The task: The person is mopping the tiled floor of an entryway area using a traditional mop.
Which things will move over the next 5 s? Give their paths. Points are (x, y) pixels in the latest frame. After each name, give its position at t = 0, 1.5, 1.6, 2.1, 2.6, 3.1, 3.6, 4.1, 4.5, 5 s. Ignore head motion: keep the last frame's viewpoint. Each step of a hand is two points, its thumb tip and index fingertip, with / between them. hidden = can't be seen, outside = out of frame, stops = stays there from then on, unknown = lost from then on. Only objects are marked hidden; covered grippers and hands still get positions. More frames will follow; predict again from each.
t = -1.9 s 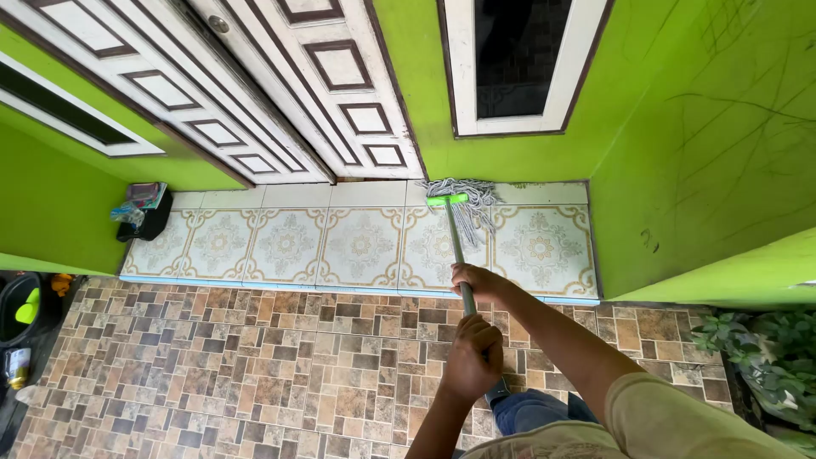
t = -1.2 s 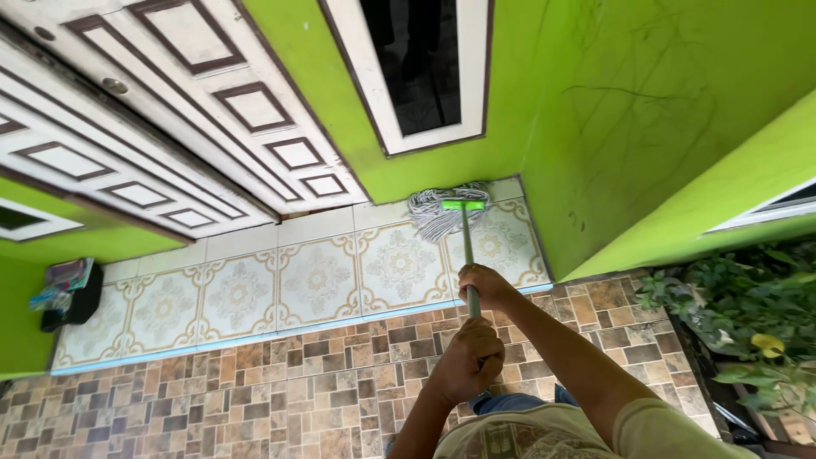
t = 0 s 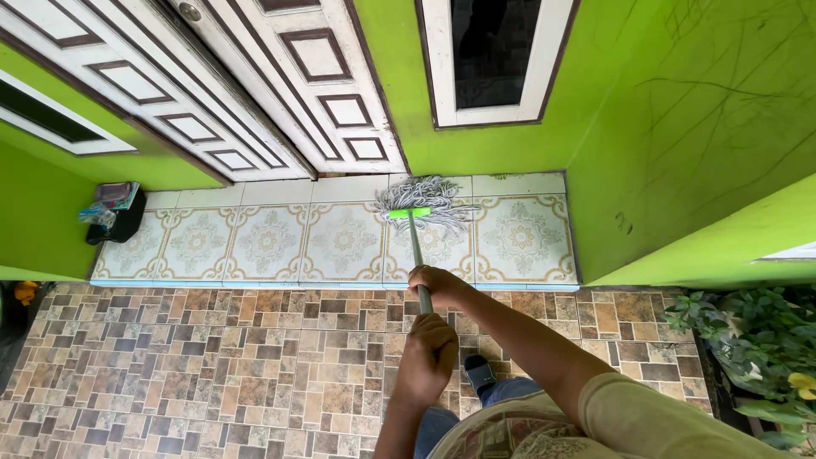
string mop with green clamp and grey handle: (411, 213) (435, 370) (426, 386) (559, 399) (585, 394) (392, 401) (376, 362) (368, 253) (359, 192) (348, 210)
left hand: (452, 341)/(450, 351) outside outside outside outside outside outside (372, 396)/(367, 399) (352, 309)/(350, 313) (325, 350)/(318, 356)
right hand: (417, 294)/(425, 294) (423, 434)/(435, 442) (421, 446)/(434, 450) (505, 445)/(513, 448) (519, 427)/(524, 429) (400, 450)/(413, 452) (388, 424)/(392, 425) (379, 329)/(374, 312) (358, 280)/(361, 267) (356, 312)/(345, 299)

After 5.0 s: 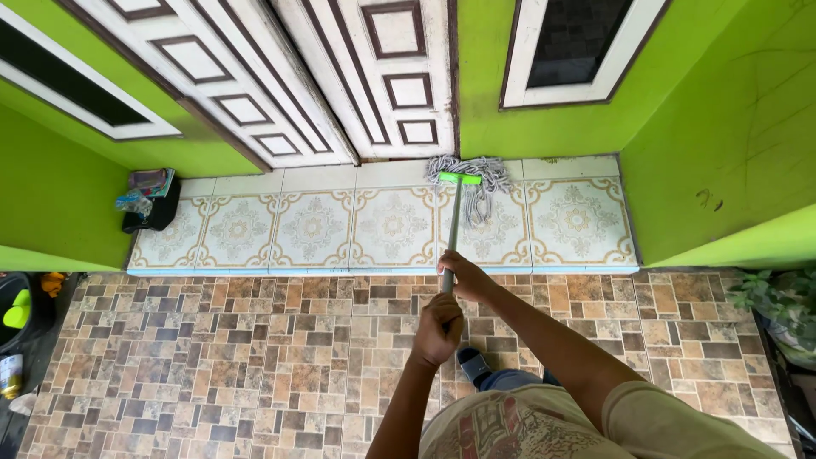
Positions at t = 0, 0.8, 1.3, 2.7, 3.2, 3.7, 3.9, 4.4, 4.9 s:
string mop with green clamp and grey handle: (459, 179) (379, 334) (375, 306) (317, 221) (237, 307) (226, 303) (236, 279) (262, 171) (260, 162)
left hand: (458, 317)/(452, 322) outside (331, 457)/outside (263, 344)/(261, 349) (171, 437)/(166, 448) (132, 429)/(133, 435) (113, 406)/(113, 413) (214, 285)/(210, 290) (194, 269)/(191, 273)
right hand: (451, 287)/(441, 274) (356, 408)/(374, 413) (356, 377)/(361, 374) (300, 303)/(310, 301) (229, 371)/(246, 371) (225, 362)/(232, 361) (228, 347)/(230, 345) (270, 254)/(275, 257) (251, 247)/(261, 246)

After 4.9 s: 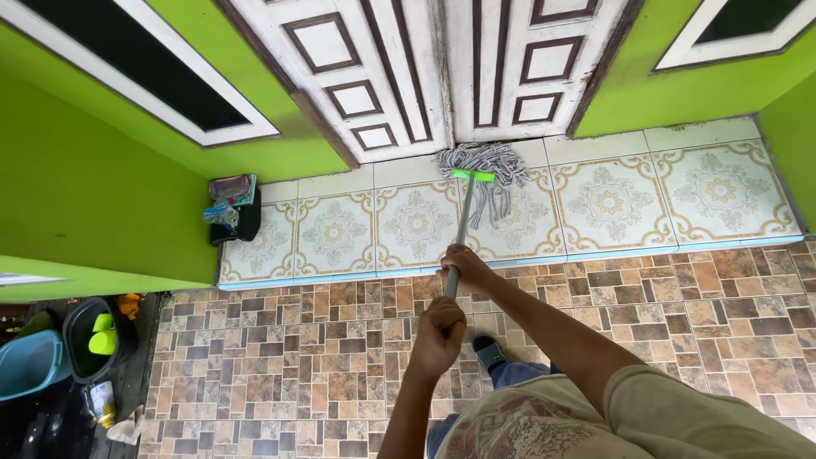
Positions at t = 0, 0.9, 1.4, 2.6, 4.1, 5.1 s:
string mop with green clamp and grey handle: (473, 176) (360, 341) (361, 283) (334, 155) (341, 254) (325, 326)
left hand: (461, 322)/(457, 327) outside outside (297, 267)/(293, 272) (294, 401)/(284, 405) outside
right hand: (438, 274)/(448, 272) (354, 398)/(360, 393) (365, 363)/(372, 362) (323, 237)/(330, 238) (338, 321)/(346, 321) (332, 381)/(339, 381)

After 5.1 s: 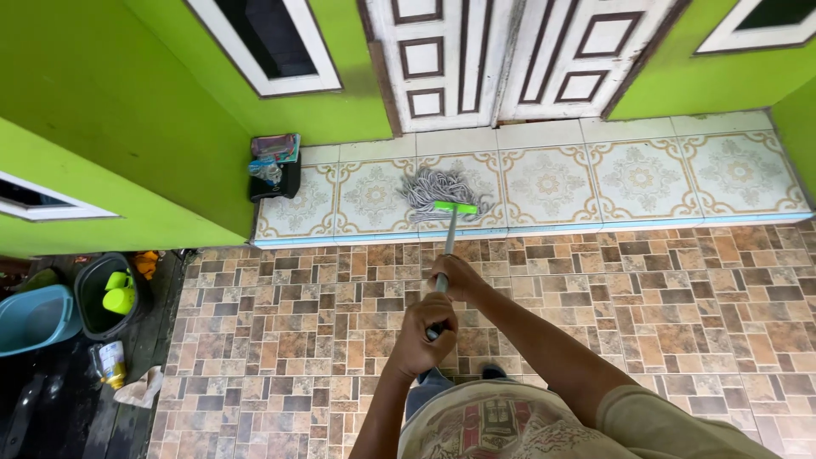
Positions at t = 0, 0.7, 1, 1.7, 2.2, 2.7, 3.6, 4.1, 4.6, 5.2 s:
string mop with green clamp and grey handle: (455, 208) (564, 210) (527, 216) (330, 240) (267, 227) (279, 166) (275, 117) (211, 196) (162, 254) (201, 175)
left hand: (445, 333)/(443, 336) (565, 341)/(553, 344) (510, 337)/(501, 342) (292, 357)/(290, 365) (248, 359)/(250, 363) (260, 278)/(261, 280) (256, 216)/(253, 218) (158, 312)/(159, 316) (102, 378)/(106, 380) (170, 297)/(167, 300)
right hand: (433, 282)/(440, 282) (519, 286)/(531, 288) (481, 283)/(492, 287) (321, 310)/(331, 312) (290, 309)/(298, 307) (294, 245)/(296, 246) (286, 196)/(289, 195) (222, 270)/(229, 271) (193, 321)/(195, 323) (233, 264)/(237, 263)

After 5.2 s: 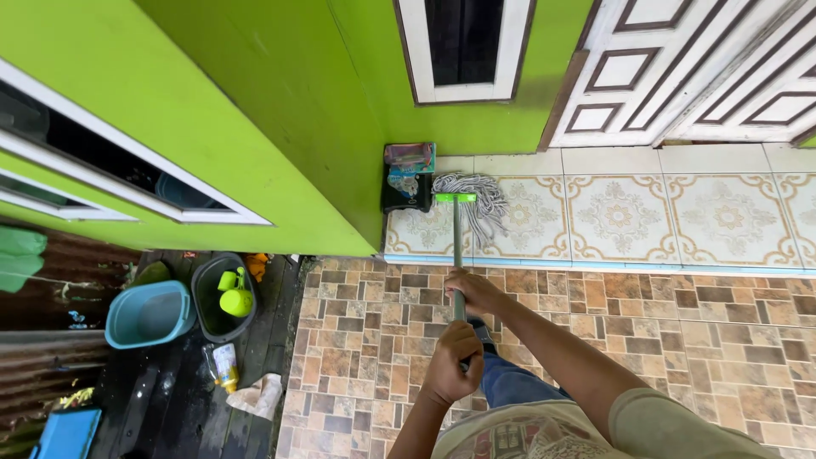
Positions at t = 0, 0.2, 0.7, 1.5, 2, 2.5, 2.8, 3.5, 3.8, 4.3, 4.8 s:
string mop with green clamp and grey handle: (455, 198) (452, 154) (440, 135) (376, 268) (364, 292) (526, 308) (648, 315) (609, 332) (541, 355) (616, 386) (637, 401)
left hand: (477, 355)/(471, 357) (475, 299)/(472, 303) (442, 249)/(442, 251) (344, 392)/(340, 401) (354, 449)/(353, 454) outside outside outside outside outside outside
right hand: (447, 295)/(452, 296) (449, 258)/(457, 257) (432, 228)/(435, 226) (357, 332)/(362, 333) (362, 363)/(373, 364) (481, 374)/(490, 371) (572, 375)/(577, 373) (546, 398)/(553, 400) (510, 424)/(520, 419) (557, 438)/(568, 438) (557, 440)/(565, 444)

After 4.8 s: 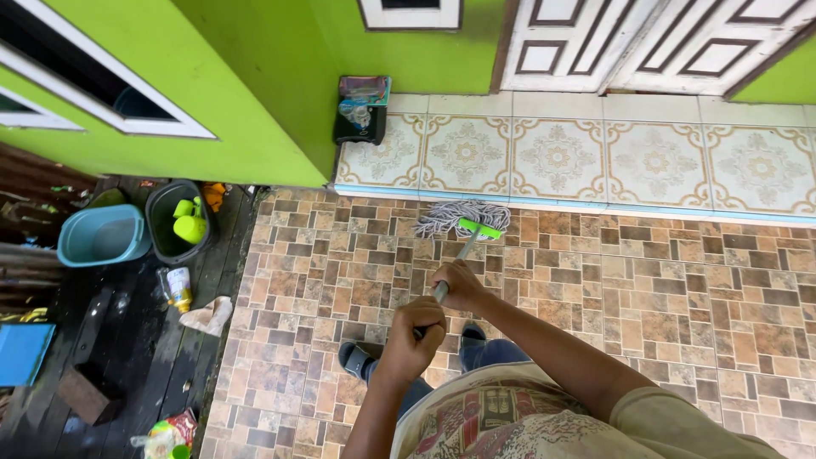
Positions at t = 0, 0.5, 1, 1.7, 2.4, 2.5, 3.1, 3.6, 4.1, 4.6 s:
string mop with green clamp and grey handle: (479, 229) (320, 240) (233, 243) (312, 259) (221, 253) (191, 243) (128, 234) (241, 250) (370, 278) (275, 286)
left hand: (437, 330)/(432, 332) (283, 349)/(283, 352) (175, 375)/(177, 375) (235, 402)/(236, 401) (133, 368)/(130, 369) (101, 361)/(101, 361) (75, 355)/(71, 357) (195, 382)/(192, 381) (301, 410)/(301, 410) (211, 420)/(213, 422)
right hand: (435, 289)/(441, 292) (321, 311)/(328, 305) (248, 322)/(253, 320) (306, 331)/(317, 332) (220, 317)/(224, 316) (194, 312)/(197, 309) (165, 310)/(164, 309) (262, 318)/(263, 318) (367, 338)/(368, 337) (286, 343)/(290, 344)

